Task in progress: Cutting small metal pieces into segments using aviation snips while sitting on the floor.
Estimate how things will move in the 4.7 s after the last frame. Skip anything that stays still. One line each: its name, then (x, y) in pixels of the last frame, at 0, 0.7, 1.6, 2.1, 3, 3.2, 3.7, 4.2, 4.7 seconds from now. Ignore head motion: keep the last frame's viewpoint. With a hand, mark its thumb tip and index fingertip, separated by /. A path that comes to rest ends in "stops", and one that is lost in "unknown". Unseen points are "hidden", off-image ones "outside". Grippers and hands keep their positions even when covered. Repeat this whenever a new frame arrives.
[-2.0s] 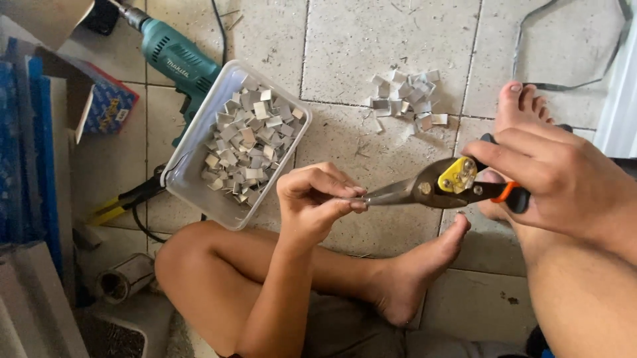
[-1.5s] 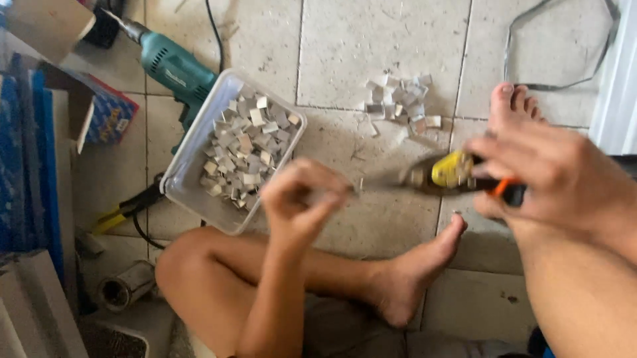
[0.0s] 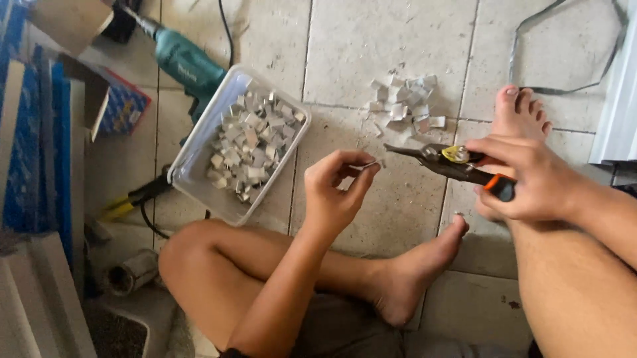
aviation snips with orange and black handles: (456, 162) (448, 170) (505, 114) (483, 126) (455, 173) (455, 172) (481, 126) (474, 146) (462, 170)
small metal angle piece: (373, 164) (353, 181) hidden hidden hidden hidden hidden hidden hidden
small metal angle piece: (372, 128) (372, 128) (372, 128) (375, 131) (365, 174) (362, 174) hidden hidden hidden
small metal angle piece: hidden hidden hidden (383, 125) (383, 125) (383, 125) (383, 125) (384, 135) (388, 171)
left hand: (375, 168)/(368, 161) (358, 189)/(350, 178) (366, 141)/(361, 124) (372, 133)/(370, 125) (365, 179)/(356, 157) (363, 177)/(346, 168) (337, 134)/(333, 122) (385, 142)/(384, 130) (386, 176)/(373, 148)
right hand: (488, 191)/(468, 146) (472, 189)/(457, 136) (498, 160)/(501, 140) (489, 168)/(492, 134) (479, 200)/(472, 143) (477, 189)/(490, 158) (504, 159)/(504, 130) (502, 175)/(495, 150) (502, 202)/(481, 142)

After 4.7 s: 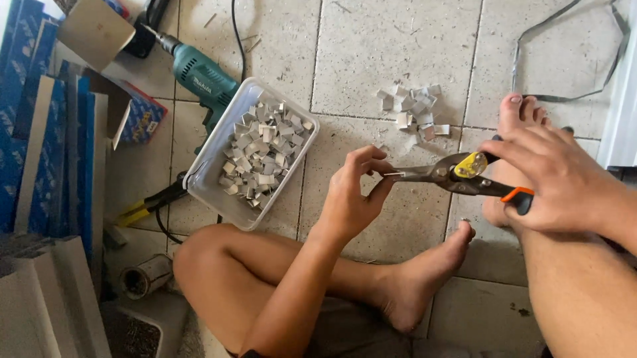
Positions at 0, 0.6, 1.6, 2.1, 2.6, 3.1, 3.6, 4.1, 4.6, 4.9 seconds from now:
aviation snips with orange and black handles: (468, 174) (470, 173) (471, 162) (464, 177) (466, 178) (465, 175) (495, 144) (534, 120) (512, 106) (472, 129)
small metal angle piece: (409, 142) (409, 142) (404, 158) (385, 181) (373, 187) (368, 188) hidden hidden hidden hidden
small metal angle piece: hidden hidden hidden hidden hidden hidden hidden hidden (403, 129) (387, 138)
left hand: (391, 180)/(378, 152) (385, 188)/(360, 174) (402, 164)/(402, 158) (383, 184)/(382, 180) (376, 192)/(366, 187) (371, 194)/(362, 192) (311, 135)/(290, 120) (399, 128)/(400, 116) (402, 134)/(408, 124) (389, 148)/(386, 143)
right hand: (510, 205)/(486, 146) (508, 169)/(499, 154) (506, 197)/(492, 144) (480, 203)/(483, 148) (505, 172)/(494, 150) (516, 179)/(497, 151) (524, 181)/(516, 127) (532, 165)/(535, 146) (528, 143)/(541, 94) (477, 164)/(486, 149)

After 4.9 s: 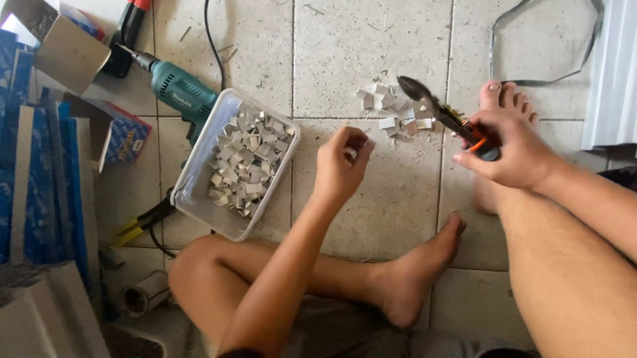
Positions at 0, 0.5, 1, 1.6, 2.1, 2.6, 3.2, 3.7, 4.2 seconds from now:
aviation snips with orange and black handles: (453, 121) (441, 143) (437, 141) (447, 150) (442, 156) (438, 158) (463, 110) (451, 121) (449, 124)
small metal angle piece: (366, 137) (351, 155) (342, 153) (358, 162) (363, 168) (358, 166) hidden hidden hidden
small metal angle piece: (388, 123) (388, 123) (388, 123) (388, 123) (388, 123) (388, 123) (388, 123) (387, 124) (377, 132)
left hand: (370, 146)/(365, 142) (344, 156)/(342, 153) (346, 163)/(344, 141) (351, 162)/(353, 154) (356, 168)/(359, 164) (351, 168)/(352, 166) (367, 140)/(366, 124) (389, 136)/(391, 116) (370, 138)/(368, 134)
right hand: (460, 157)/(468, 140) (460, 174)/(462, 142) (454, 174)/(455, 139) (455, 165)/(481, 109) (467, 137)/(483, 122) (471, 143)/(470, 86) (468, 147)/(495, 112) (469, 156)/(491, 119) (466, 158)/(487, 117)

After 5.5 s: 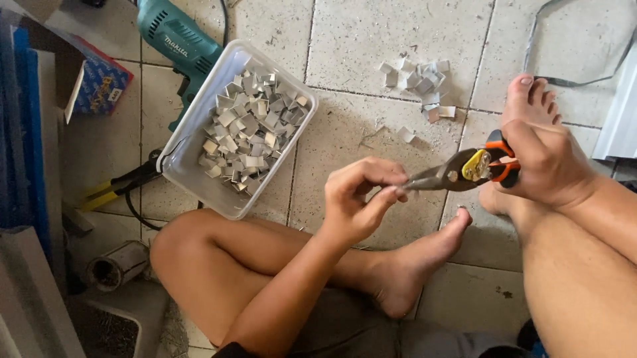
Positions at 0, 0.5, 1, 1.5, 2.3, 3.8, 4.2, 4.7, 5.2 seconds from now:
aviation snips with orange and black handles: (473, 168) (497, 106) (485, 118) (446, 159) (452, 167) (467, 166) (464, 176) (467, 181) (453, 171)
small metal angle piece: (406, 134) (406, 134) (402, 141) (379, 160) (379, 174) (377, 192) (374, 200) (369, 212) (352, 205)
left hand: (403, 193)/(398, 185) (352, 135)/(345, 113) (400, 145)/(402, 138) (378, 163)/(370, 137) (377, 179)/(352, 175) (367, 196)/(355, 193) (367, 201)/(355, 197) (373, 214)/(356, 211) (355, 207)/(342, 205)
right hand: (491, 146)/(505, 125) (485, 147)/(518, 113) (479, 155)/(545, 72) (464, 184)/(479, 129) (469, 174)/(482, 150) (496, 189)/(498, 121) (484, 195)/(499, 124) (483, 181)/(504, 89) (481, 170)/(497, 113)

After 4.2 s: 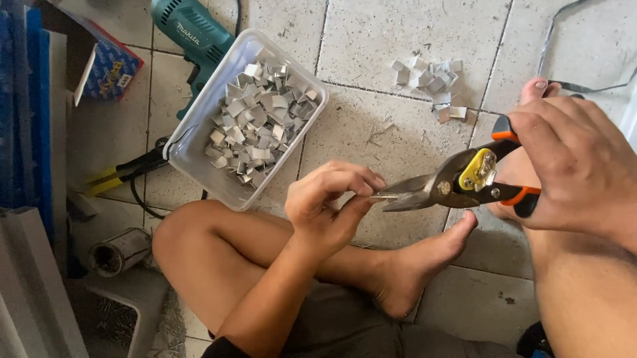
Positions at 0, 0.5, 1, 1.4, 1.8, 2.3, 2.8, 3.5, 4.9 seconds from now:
aviation snips with orange and black handles: (474, 178) (477, 183) (463, 172) (552, 96) (500, 113) (543, 104) (528, 176) (502, 299) (455, 232)
small metal angle piece: (382, 197) (376, 209) (355, 206) hidden hidden hidden hidden hidden hidden
small metal angle piece: hidden hidden hidden hidden (402, 82) (416, 181) (391, 221) (376, 218) (381, 223)
left hand: (375, 198)/(364, 192) (380, 210)/(364, 206) (362, 204)/(350, 200) (284, 124)/(263, 102) (390, 96)/(401, 68) (413, 188)/(414, 180) (393, 225)/(388, 214) (367, 234)/(372, 214) (379, 230)/(370, 223)
right hand: (494, 198)/(512, 126) (493, 183)/(519, 90) (491, 172)/(512, 114) (532, 152)/(544, 122) (503, 169)/(520, 113) (538, 167)/(560, 115) unknown

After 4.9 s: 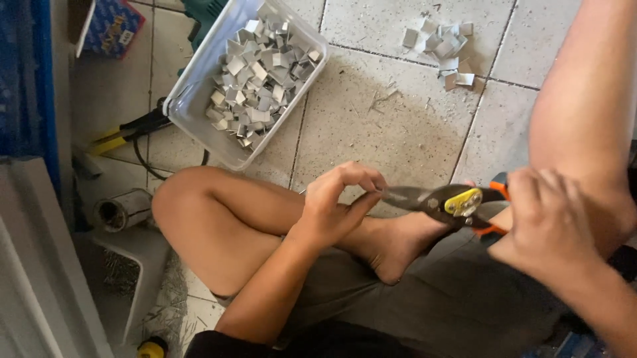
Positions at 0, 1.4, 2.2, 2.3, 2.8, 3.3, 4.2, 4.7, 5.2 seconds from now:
aviation snips with orange and black handles: (460, 206) (557, 93) (432, 130) (429, 134) (420, 152) (420, 161) (545, 86) (452, 127) (417, 153)
small metal angle piece: (450, 82) (457, 96) (392, 140) (381, 133) (367, 143) (380, 150) hidden hidden hidden
small metal angle piece: hidden hidden (444, 87) (444, 87) (444, 87) (444, 87) (441, 89) (395, 127) (365, 143)
left hand: (380, 197)/(370, 189) (441, 102)/(439, 89) (383, 133)/(383, 117) (377, 131)/(369, 108) (363, 145)/(350, 111) (369, 142)/(358, 131) (430, 96)/(443, 77) (392, 125)/(398, 118) (359, 147)/(346, 125)
right hand: (494, 221)/(509, 192) (500, 140)/(544, 116) (433, 172)/(455, 124) (430, 176)/(449, 126) (430, 188)/(440, 129) (424, 182)/(441, 147) (492, 132)/(540, 109) (442, 174)/(469, 128) (426, 182)/(445, 120)

